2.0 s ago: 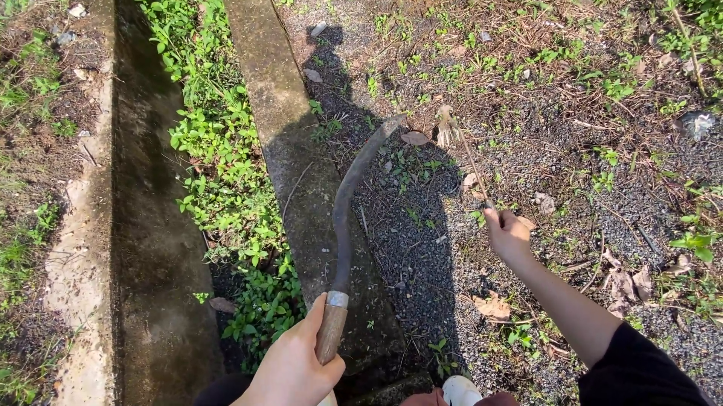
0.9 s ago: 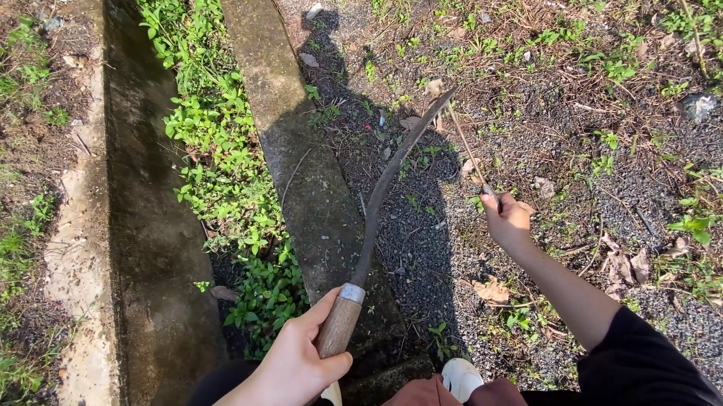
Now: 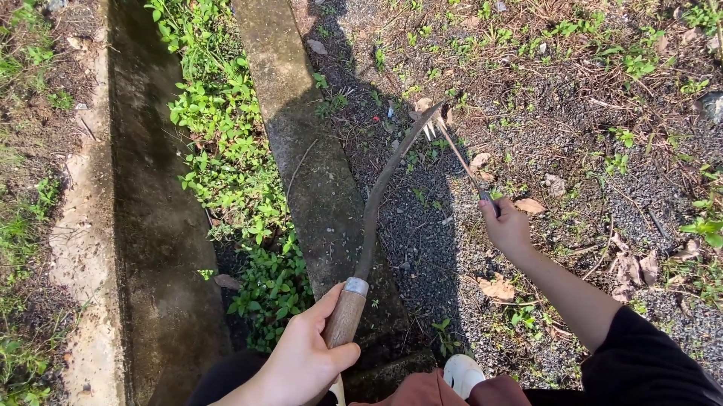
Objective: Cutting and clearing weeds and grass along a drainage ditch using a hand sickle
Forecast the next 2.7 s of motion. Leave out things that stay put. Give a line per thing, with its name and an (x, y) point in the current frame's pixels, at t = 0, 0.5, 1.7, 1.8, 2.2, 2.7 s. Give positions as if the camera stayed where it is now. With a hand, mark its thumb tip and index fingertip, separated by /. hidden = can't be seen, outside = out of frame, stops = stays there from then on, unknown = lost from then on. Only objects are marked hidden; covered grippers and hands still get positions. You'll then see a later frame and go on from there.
small metal hand rake: (464, 165) (454, 168) (494, 146) (490, 147) (484, 149) (474, 159)
left hand: (357, 342)/(350, 281) (360, 343)/(361, 289) (351, 353)/(349, 281) (350, 353)/(348, 282) (349, 352)/(343, 280) (340, 348)/(340, 280)
right hand: (482, 203)/(485, 212) (468, 209)/(476, 217) (502, 193)/(514, 194) (501, 195)/(512, 196) (497, 197)/(510, 195) (494, 202)/(508, 198)

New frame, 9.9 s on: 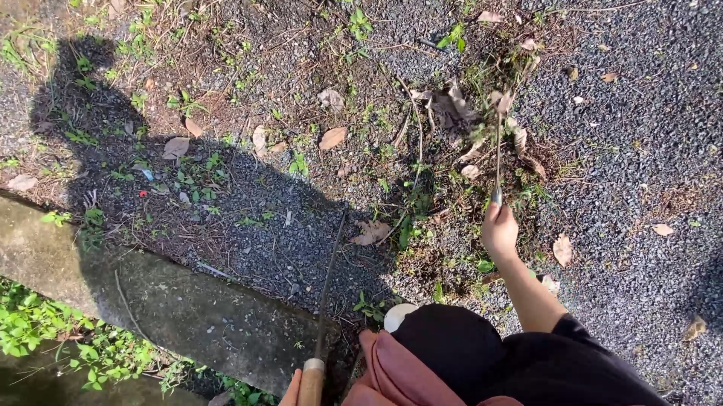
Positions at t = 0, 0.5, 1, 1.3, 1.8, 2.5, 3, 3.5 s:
curved sickle with wooden handle: hidden hidden (278, 327) (274, 335) (268, 339) (241, 374) (237, 386) (236, 385)
small metal hand rake: (498, 160) (501, 84) (382, 60) (365, 44) (365, 109) (334, 185) (324, 195) (322, 209)
right hand: (493, 199)/(489, 210) (491, 116)/(490, 129) (392, 93)/(393, 108) (375, 70)/(374, 81) (387, 157)/(388, 169) (376, 223)/(379, 225) (369, 232)/(374, 225) (365, 237)/(375, 231)

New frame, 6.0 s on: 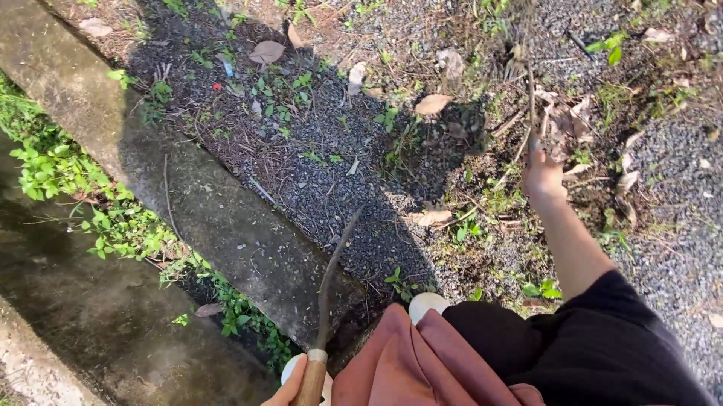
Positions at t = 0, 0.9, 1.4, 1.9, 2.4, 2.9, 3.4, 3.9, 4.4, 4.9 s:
curved sickle with wooden handle: (323, 304) (325, 320) (323, 319) (323, 312) (318, 317) (318, 318) (316, 313) (313, 320) (311, 310) (303, 295)
small metal hand rake: (532, 101) (566, 222) (598, 246) (594, 285) (553, 304) (543, 227) (520, 290) (508, 227) (501, 194) (442, 131)
left hand: (323, 403)/(309, 358) outside/(295, 368) outside/(289, 367) outside/(283, 359) outside/(283, 358) outside/(287, 357) outside/(289, 351) outside/(289, 360) outside/(292, 353) outside/(286, 369)
right hand: (535, 158)/(526, 168) (555, 268)/(538, 280) (578, 291)/(561, 298) (574, 337)/(558, 333) (532, 340)/(524, 350) (534, 272)/(523, 286) (529, 328)/(526, 336) (508, 277)/(502, 293) (509, 252)/(498, 267) (472, 195)/(470, 206)

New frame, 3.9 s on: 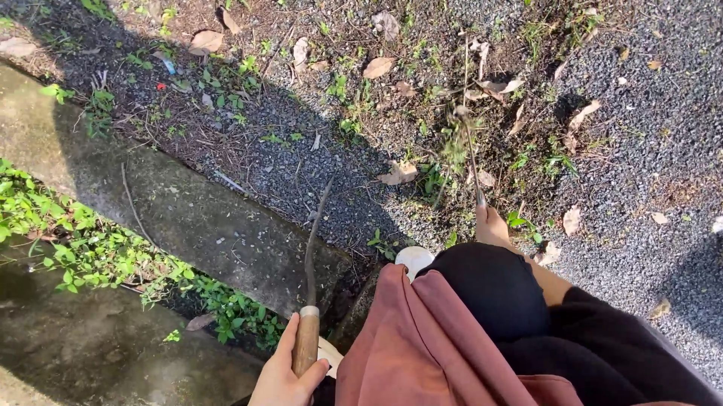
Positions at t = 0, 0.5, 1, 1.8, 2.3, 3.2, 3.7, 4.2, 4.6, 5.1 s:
curved sickle with wooden handle: (310, 271) (306, 254) (296, 236) (295, 241) (299, 243) (275, 297) (197, 378) (190, 348) (220, 336) (180, 352)
small metal hand rake: (472, 161) (460, 129) (395, 76) (380, 88) (379, 85) (395, 99) (311, 140) (254, 77) (317, 139) (221, 95)
left hand: (325, 355)/(295, 314) (322, 358)/(296, 300) (318, 386)/(294, 308) (328, 380)/(302, 311) (337, 377)/(308, 311) (302, 405)/(280, 330) outside/(213, 370) (202, 398)/(188, 363) (212, 387)/(226, 368) outside/(191, 395)
right hand: (481, 206)/(478, 223) (476, 181)/(469, 197) (433, 132)/(434, 144) (423, 138)/(429, 147) (420, 137)/(428, 146) (431, 150)/(432, 163) (356, 152)/(373, 170) (286, 96)/(305, 108) (350, 160)/(363, 178) (257, 117)/(273, 127)

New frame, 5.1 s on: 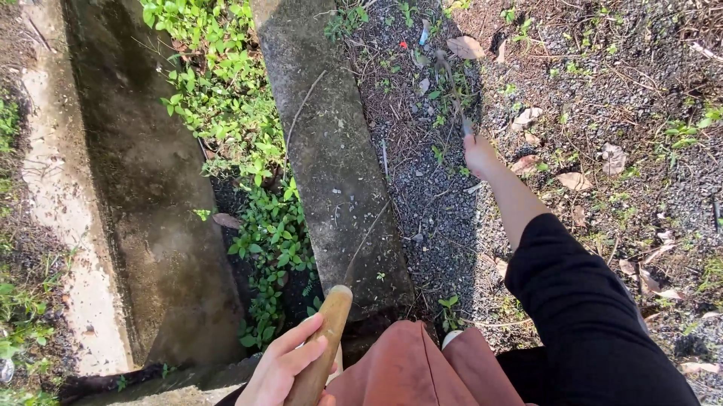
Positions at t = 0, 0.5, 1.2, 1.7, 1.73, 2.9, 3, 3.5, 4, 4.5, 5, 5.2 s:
curved sickle with wooden handle: (341, 290) (352, 294) (354, 316) (365, 319) (367, 320) (377, 297) (378, 298) (366, 283) (359, 280) (362, 290) (360, 281) (344, 279)
small metal hand rake: (456, 96) (474, 204) (493, 216) (577, 220) (576, 219) (642, 243) (630, 244) (674, 274) (619, 299) (622, 253) (658, 252) (623, 247)
left hand: (328, 390)/(328, 337) (349, 396)/(348, 337) outside/(351, 355) outside/(352, 360) outside/(352, 363) (335, 371)/(314, 312) (340, 371)/(318, 310) (327, 343)/(308, 288) (324, 343)/(302, 288) (332, 360)/(311, 300) (327, 345)/(307, 287) (310, 347)/(288, 287)
right hand: (467, 135)/(464, 151) (498, 246)/(496, 264) (513, 252)/(515, 274) (583, 266)/(559, 289) (583, 267)/(560, 288) (621, 280)/(600, 287) (611, 279)/(592, 286) (642, 307)/(617, 309) (599, 333)/(570, 338) (599, 288)/(573, 296) (625, 289)/(600, 290) (602, 282)/(583, 290)

